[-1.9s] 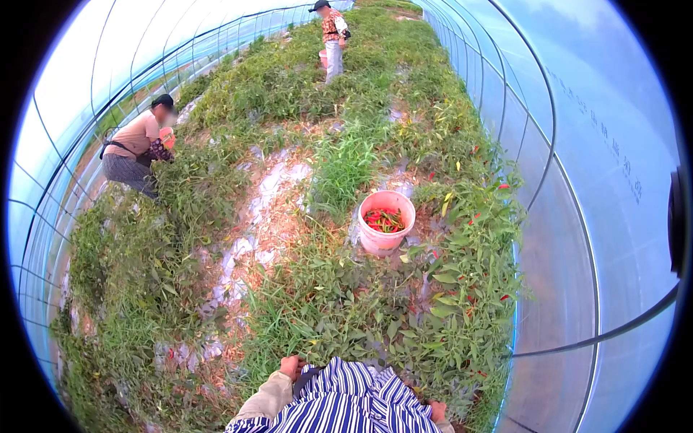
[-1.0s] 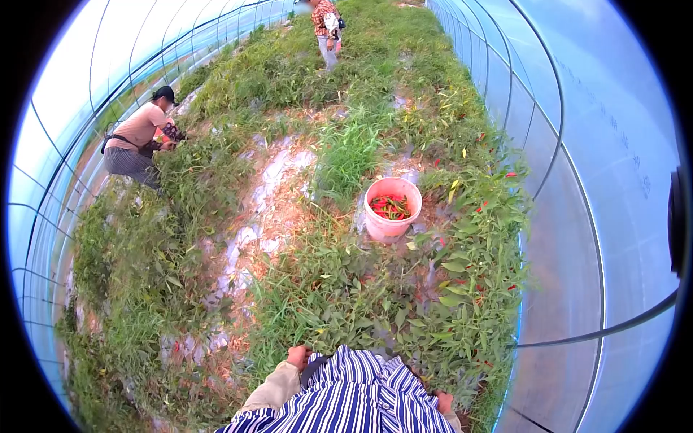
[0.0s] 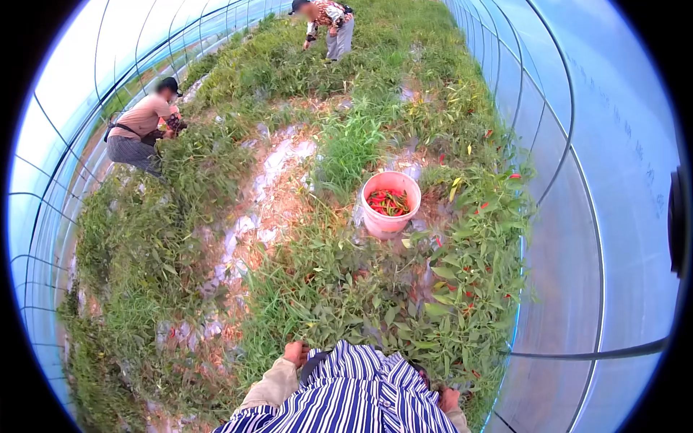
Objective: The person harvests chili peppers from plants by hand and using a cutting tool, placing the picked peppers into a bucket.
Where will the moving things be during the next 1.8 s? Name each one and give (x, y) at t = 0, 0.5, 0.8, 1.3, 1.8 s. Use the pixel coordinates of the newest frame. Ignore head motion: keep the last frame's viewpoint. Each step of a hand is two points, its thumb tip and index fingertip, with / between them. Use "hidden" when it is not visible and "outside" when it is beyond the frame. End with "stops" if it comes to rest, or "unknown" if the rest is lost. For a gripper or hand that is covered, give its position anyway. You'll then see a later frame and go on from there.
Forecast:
left hand: (304, 343)/(307, 346) (315, 336)/(318, 339) (319, 334)/(324, 337) stops
right hand: (442, 387)/(440, 386) (441, 397)/(441, 397) (441, 401)/(442, 401) (444, 398)/(443, 398) (444, 395)/(444, 395)

